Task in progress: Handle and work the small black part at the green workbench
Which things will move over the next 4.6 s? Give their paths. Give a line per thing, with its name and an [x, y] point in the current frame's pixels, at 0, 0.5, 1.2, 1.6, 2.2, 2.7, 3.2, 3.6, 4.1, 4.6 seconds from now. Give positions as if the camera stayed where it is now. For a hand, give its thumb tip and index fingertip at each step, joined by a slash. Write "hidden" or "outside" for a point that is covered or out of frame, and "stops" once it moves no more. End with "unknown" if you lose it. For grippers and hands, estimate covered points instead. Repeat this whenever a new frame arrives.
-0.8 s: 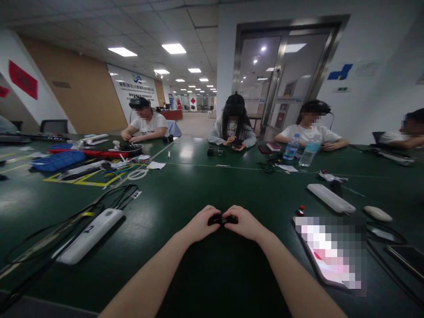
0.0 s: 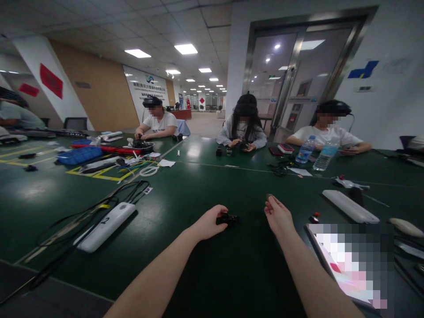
small black part: [227, 219] [227, 218] [227, 216] [224, 216] [156, 206] stops
left hand: [226, 227]/[229, 211] [225, 225]/[228, 212] [231, 223]/[232, 214] [226, 220]/[225, 217] [153, 207]/[152, 204] stops
right hand: [269, 197]/[270, 196] [263, 198]/[261, 196] [234, 218]/[230, 212] [237, 213]/[234, 209] [242, 208]/[239, 205] stops

